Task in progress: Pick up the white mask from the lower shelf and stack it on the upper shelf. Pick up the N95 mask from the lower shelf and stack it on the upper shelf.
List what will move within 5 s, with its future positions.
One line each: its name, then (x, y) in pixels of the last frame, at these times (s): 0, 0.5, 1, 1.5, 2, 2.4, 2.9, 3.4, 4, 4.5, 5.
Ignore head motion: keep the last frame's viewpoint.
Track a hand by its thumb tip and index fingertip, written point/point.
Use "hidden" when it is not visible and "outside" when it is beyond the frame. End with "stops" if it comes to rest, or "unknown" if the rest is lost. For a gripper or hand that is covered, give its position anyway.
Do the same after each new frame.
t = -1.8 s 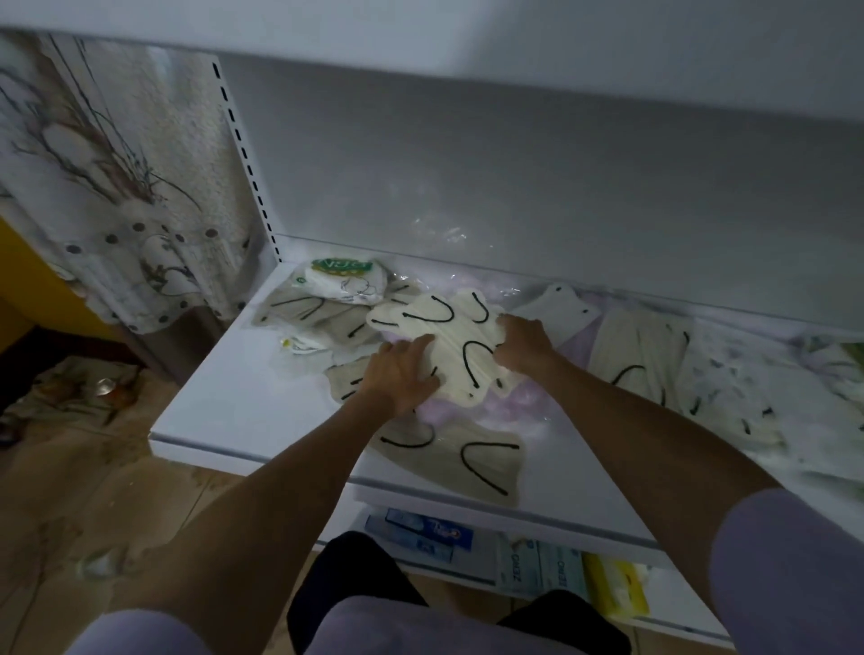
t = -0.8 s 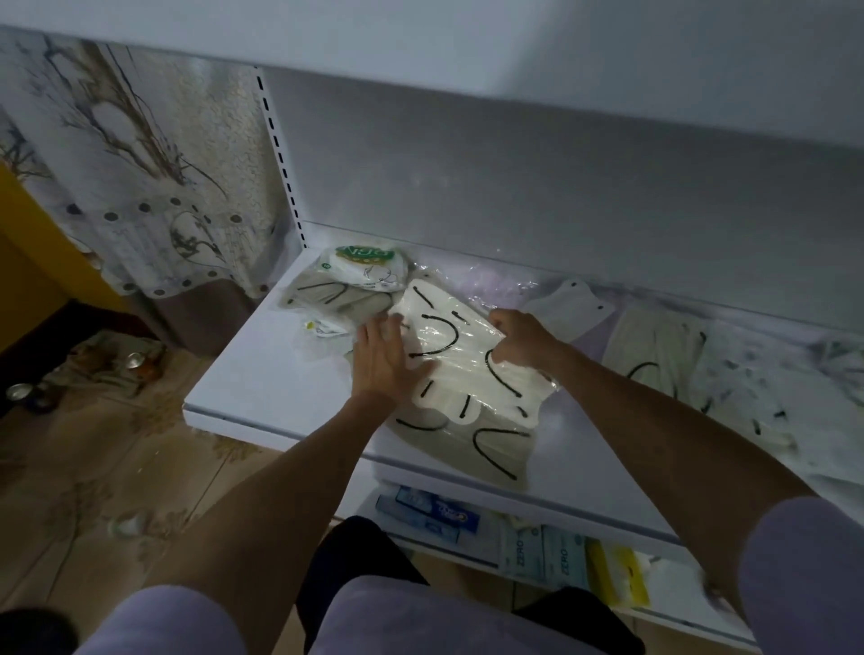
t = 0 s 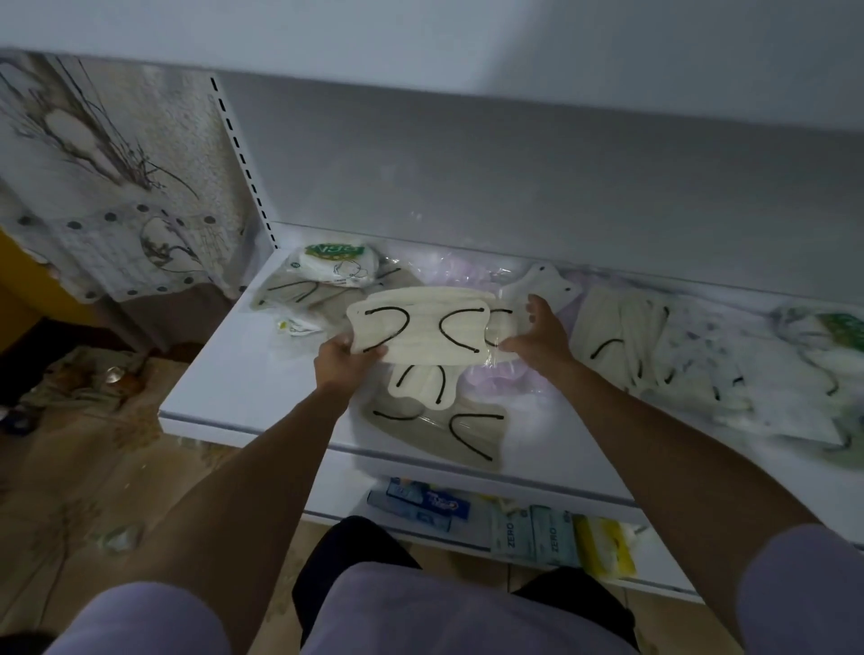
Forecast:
cream mask pack with black ear loops: (425, 327) (431, 324) (434, 337) (443, 337) (513, 316) (836, 386) hidden hidden outside outside outside
left hand: (386, 347)/(369, 345) (392, 355)/(374, 340) (388, 351)/(382, 323) (385, 364)/(371, 354) (429, 311)/(437, 297) (670, 362)/(666, 348) unknown
right hand: (499, 344)/(527, 299) (503, 327)/(501, 309) (492, 346)/(495, 306) (502, 359)/(506, 344) (598, 349)/(602, 359) outside unknown

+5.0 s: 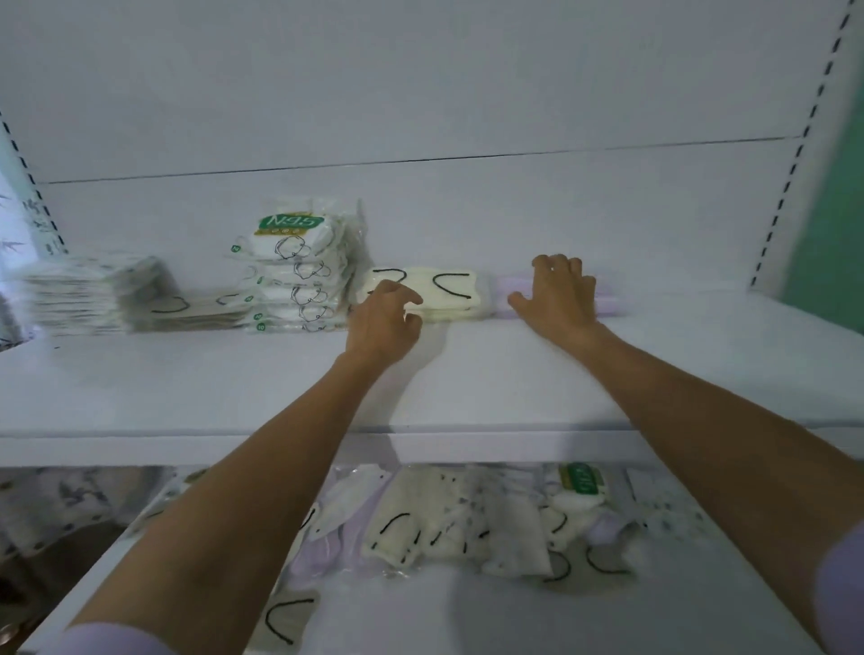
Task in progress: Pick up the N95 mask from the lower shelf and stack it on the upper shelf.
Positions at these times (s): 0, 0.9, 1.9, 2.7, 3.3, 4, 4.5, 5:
N95 mask pack with green label: (578, 485) (578, 485) (578, 485) (580, 490) (601, 498) (563, 517) (378, 588) (225, 541)
left hand: (409, 314)/(418, 299) (547, 491)/(552, 453) (577, 648)/(576, 605) (556, 529)/(542, 508) (579, 516)/(575, 502) (548, 550)/(527, 513) outside outside/(109, 621)
right hand: (515, 288)/(538, 267) (719, 464)/(741, 422) (727, 566)/(728, 514) (611, 524)/(617, 491) (629, 486)/(637, 496) (595, 515)/(591, 486) (428, 583)/(410, 526) (282, 523)/(273, 457)

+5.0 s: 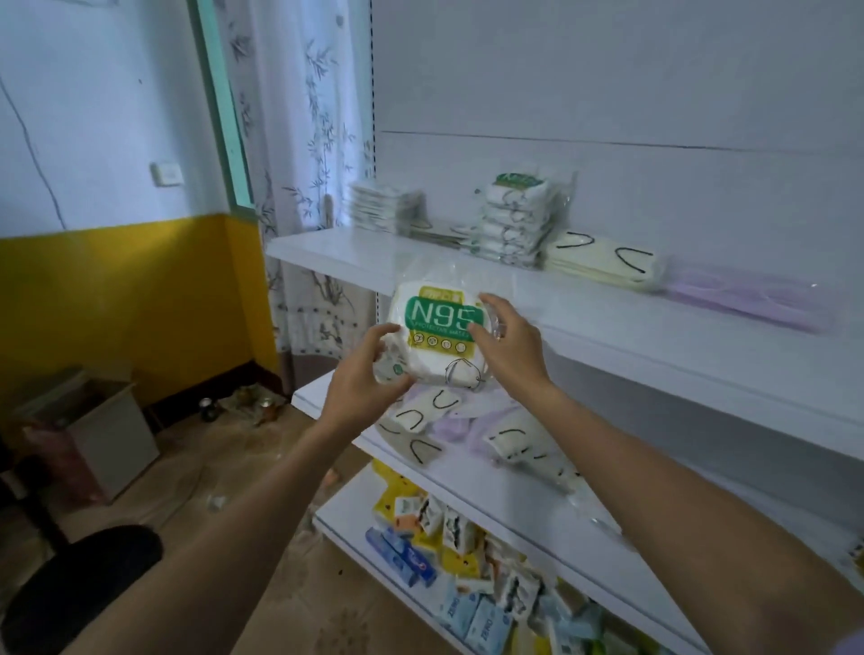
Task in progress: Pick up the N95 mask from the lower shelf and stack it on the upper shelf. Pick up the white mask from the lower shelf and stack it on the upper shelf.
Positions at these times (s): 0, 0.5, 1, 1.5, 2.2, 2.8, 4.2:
N95 mask pack with green label: (440, 330) (439, 231) (494, 158) (516, 164) (500, 164) (500, 164) hidden
left hand: (416, 375)/(400, 326) (412, 265)/(404, 221) (473, 189)/(465, 156) (497, 177)/(493, 161) (450, 218)/(457, 194) (445, 359)/(460, 351) (532, 467)/(539, 455)
right hand: (474, 323)/(477, 294) (458, 234)/(474, 201) (515, 150)/(532, 130) (539, 159)/(549, 155) (526, 204)/(554, 174) (583, 344)/(591, 340) (601, 532)/(601, 518)

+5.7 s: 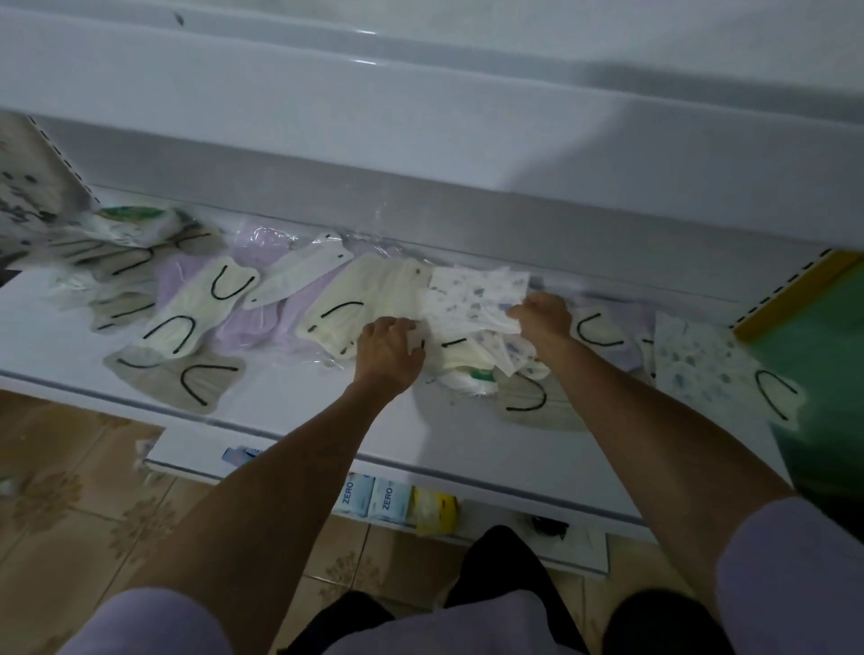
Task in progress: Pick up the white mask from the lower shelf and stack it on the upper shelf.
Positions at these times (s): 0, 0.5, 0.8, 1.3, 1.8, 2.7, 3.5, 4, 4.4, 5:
white patterned mask pack: (477, 300) (500, 323) (504, 316) (500, 286) (505, 294) outside outside outside outside outside
left hand: (416, 346)/(407, 324) (460, 323)/(441, 286) (468, 320)/(443, 294) (448, 301)/(447, 289) (456, 285)/(444, 283) outside unknown
right hand: (503, 309)/(512, 321) (537, 336)/(538, 360) (522, 347)/(532, 347) (536, 316)/(550, 304) (525, 298)/(558, 284) outside outside outside outside outside

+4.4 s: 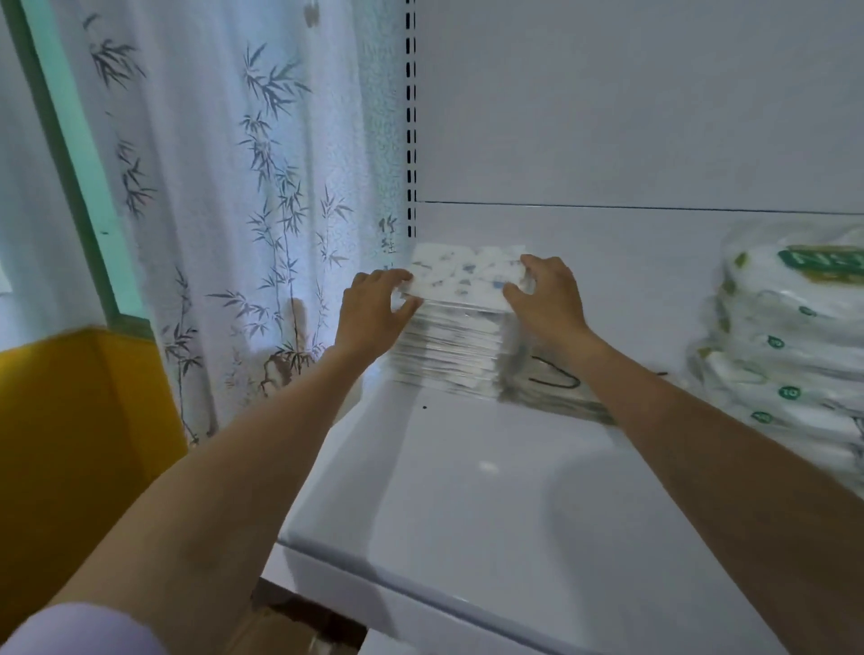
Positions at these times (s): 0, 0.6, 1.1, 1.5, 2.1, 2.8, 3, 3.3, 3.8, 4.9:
white patterned mask pack: (466, 275) (464, 301) stops
left hand: (417, 295)/(407, 275) (395, 326)/(398, 307) (546, 481)/(563, 442) outside outside outside outside outside outside outside
right hand: (504, 283)/(520, 260) (524, 320)/(548, 284) (702, 452)/(729, 399) outside outside outside outside outside outside unknown

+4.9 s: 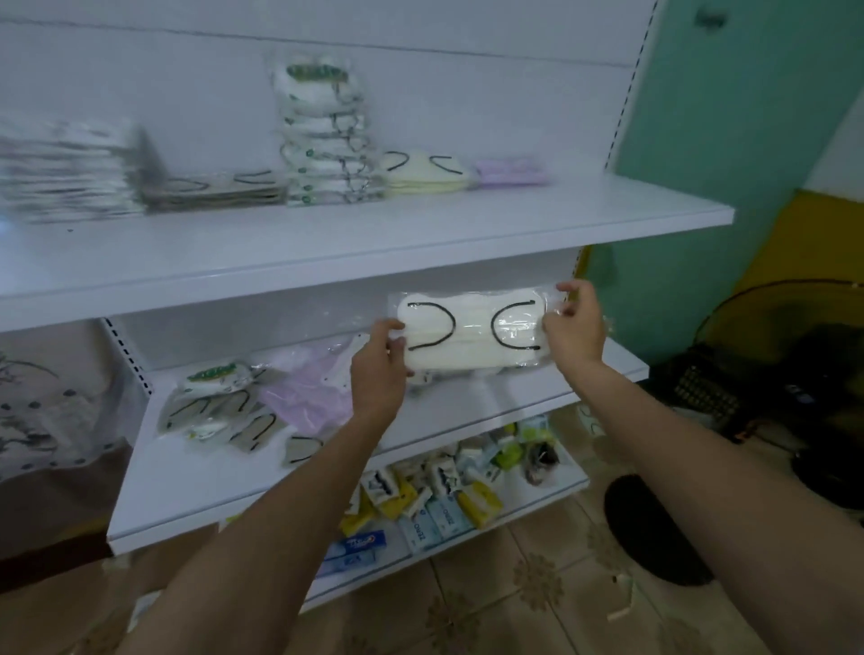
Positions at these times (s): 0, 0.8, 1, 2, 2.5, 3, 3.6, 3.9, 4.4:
cream mask pack with black ear loops: (473, 328) (467, 192) (481, 178) (426, 159) (423, 159) (423, 159) (423, 159) (423, 159) hidden
left hand: (395, 335)/(399, 325) (415, 227)/(406, 194) (435, 209)/(428, 180) (394, 169)/(381, 165) (406, 172)/(399, 156) (450, 232)/(438, 214) (459, 436)/(448, 415) (447, 419)/(438, 398) (404, 374)/(390, 370)
right hand: (554, 319)/(554, 286) (546, 185)/(540, 161) (555, 172)/(548, 151) (464, 156)/(461, 157) (467, 148)/(464, 134) (516, 202)/(514, 170) (525, 383)/(515, 357) (508, 379)/(502, 361) (495, 346)/(496, 337)

